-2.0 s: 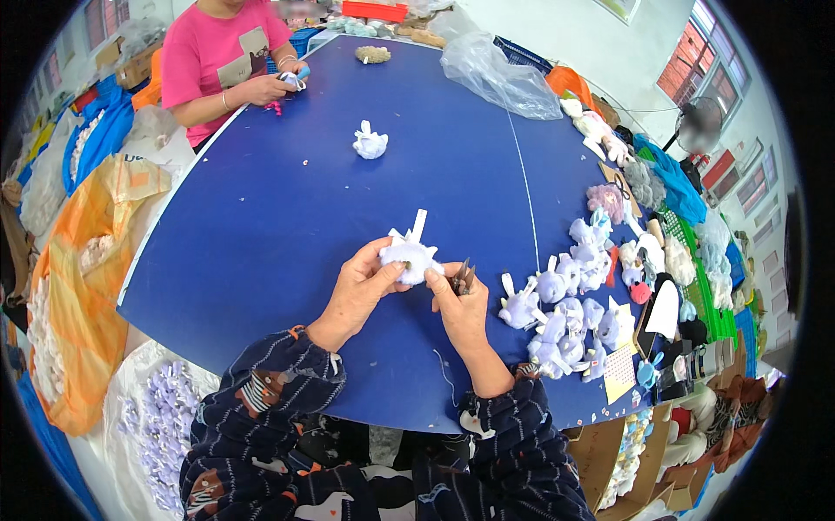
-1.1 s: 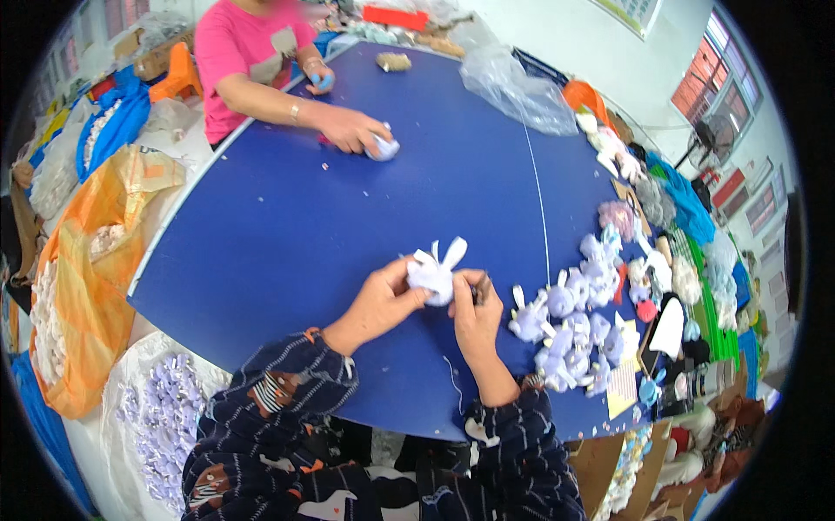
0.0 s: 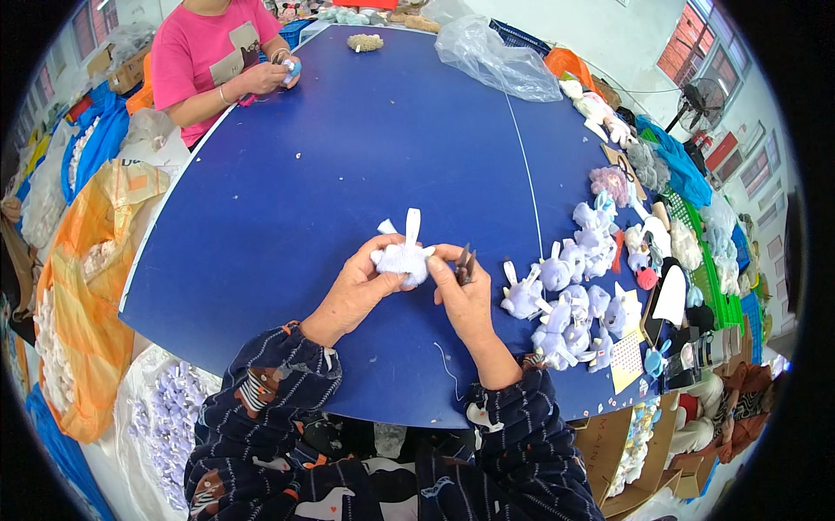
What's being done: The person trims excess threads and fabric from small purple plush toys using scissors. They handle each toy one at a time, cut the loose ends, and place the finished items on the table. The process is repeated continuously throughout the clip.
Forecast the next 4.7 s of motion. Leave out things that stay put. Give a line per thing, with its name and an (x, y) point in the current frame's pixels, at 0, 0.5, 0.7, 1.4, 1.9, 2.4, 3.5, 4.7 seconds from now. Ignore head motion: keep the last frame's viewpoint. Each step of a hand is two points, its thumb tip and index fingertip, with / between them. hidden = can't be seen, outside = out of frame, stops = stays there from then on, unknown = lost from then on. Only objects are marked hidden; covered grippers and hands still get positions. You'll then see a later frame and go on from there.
small purple plush toy: (403, 263) (408, 277) (413, 283) (404, 263) (410, 275) (404, 264) (418, 252) hidden
left hand: (403, 272)/(405, 241) (405, 284)/(416, 260) (406, 290)/(420, 272) (397, 274)/(402, 245) (397, 257)/(416, 254) (384, 245)/(408, 242) (396, 260)/(397, 241) (359, 236)/(394, 265)
right hand: (436, 260)/(432, 256) (435, 259)/(431, 252) (436, 259)/(435, 272) (436, 258)/(430, 260) (433, 266)/(432, 264) (430, 265)/(430, 259) (446, 253)/(438, 253) (463, 271)/(471, 264)

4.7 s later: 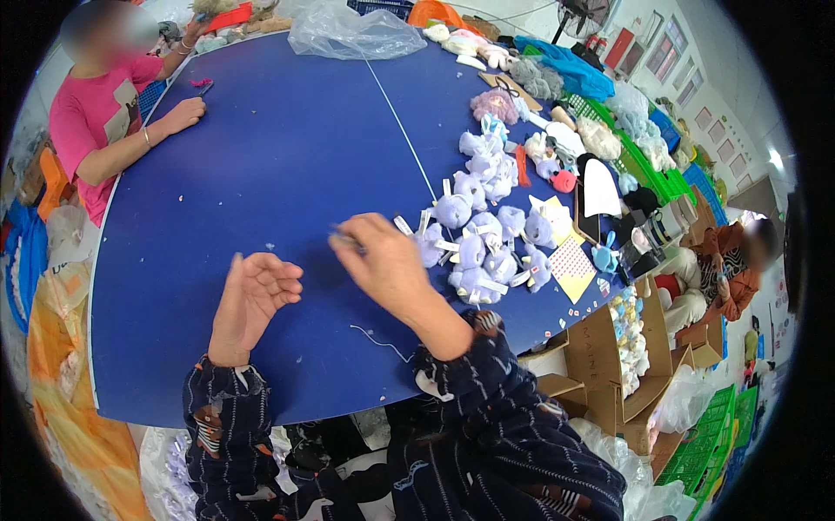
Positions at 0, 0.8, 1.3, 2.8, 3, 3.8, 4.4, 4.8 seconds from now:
metal thread snips: (347, 240) (501, 220) (536, 239) (411, 227) (411, 223) (394, 239) (405, 231) (386, 251)
small purple plush toy: (484, 232) (484, 222) (482, 253) (356, 259) (348, 259) (341, 269) (334, 254) (324, 251)
left hand: (236, 251)/(277, 265) (298, 268)/(313, 275) (373, 304)/(365, 278) (346, 263)/(354, 239) (346, 268)/(345, 238) (313, 249)/(339, 244) (321, 257)/(326, 236) (345, 273)/(324, 249)
right hand: (345, 244)/(353, 235) (477, 216)/(477, 209) (509, 227)/(496, 229) (376, 226)/(367, 233) (380, 224)/(367, 227) (365, 248)/(358, 254) (369, 236)/(364, 238) (350, 259)/(352, 255)

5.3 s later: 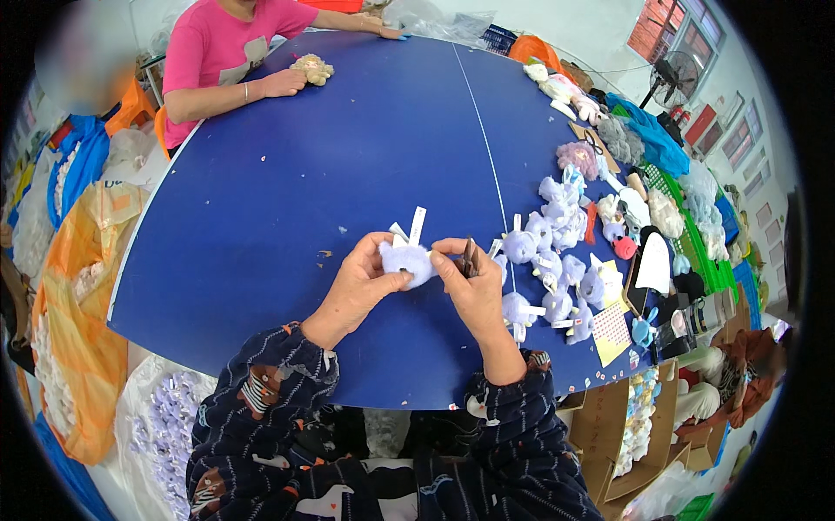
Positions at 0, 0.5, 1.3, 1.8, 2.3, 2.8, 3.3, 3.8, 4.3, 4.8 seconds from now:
metal thread snips: (468, 258) (460, 259) (431, 286) stops
small purple plush toy: (407, 263) (402, 267) (406, 257) (491, 278) hidden hidden hidden hidden hidden hidden
bunch of purple plush toys: (522, 306) (522, 306) (522, 306) (515, 321) (533, 306) (567, 355) (679, 438) hidden hidden hidden
left hand: (406, 273)/(401, 240) (409, 277)/(407, 246) (396, 263)/(405, 242) (487, 328)/(498, 295) (505, 321)/(520, 270) (537, 359)/(553, 302) (659, 446)/(691, 410) (541, 327)/(551, 311) (526, 287)/(536, 216) (531, 282)/(545, 249)
right hand: (438, 255)/(438, 250) (432, 260)/(431, 259) (424, 300)/(442, 270) (553, 330)/(590, 290) (517, 345)/(542, 287) (527, 379)/(569, 330) (681, 445)/(675, 429) (604, 429)/(596, 421) (586, 324)/(614, 273) (545, 284)/(556, 240)

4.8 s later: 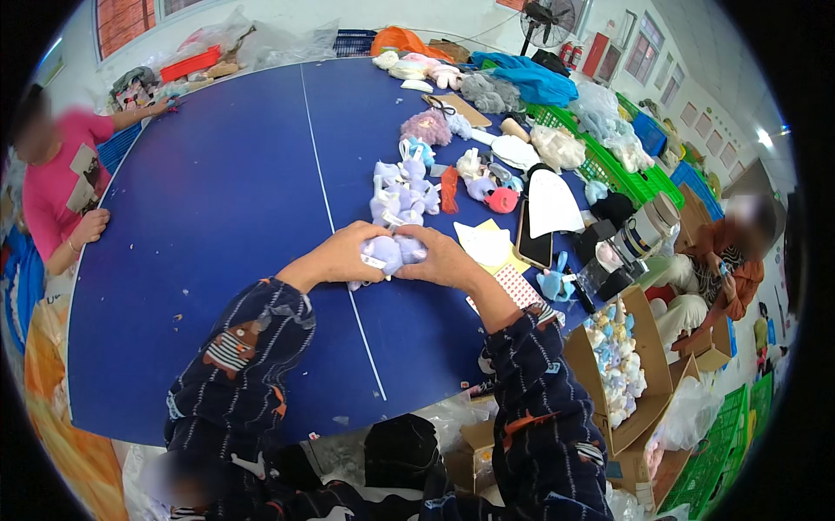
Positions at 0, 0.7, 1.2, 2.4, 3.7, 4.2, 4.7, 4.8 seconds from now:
bunch of purple plush toys: (389, 254) (517, 412) (642, 399) hidden hidden hidden hidden hidden
bunch of pale purple plush toys: (402, 195) (402, 195) (402, 195) hidden (387, 205) (315, 220) (318, 207) (323, 212)
small light blue plush toy: (417, 152) (417, 152) (417, 152) hidden (383, 158) (357, 147) (355, 164) (369, 152)
left hand: (377, 280)/(387, 239) (504, 433)/(514, 389) (492, 428)/(515, 402) (269, 514)/(262, 505) (387, 234)/(381, 195) (319, 217)/(315, 203) (333, 217)/(335, 207) (340, 222)/(341, 212)
right hand: (396, 277)/(397, 225) (511, 427)/(507, 388) (651, 378)/(644, 372) (368, 175)/(367, 148) (376, 180)/(383, 167) (359, 162)/(365, 135) (358, 177)/(358, 154) (368, 167)/(372, 147)

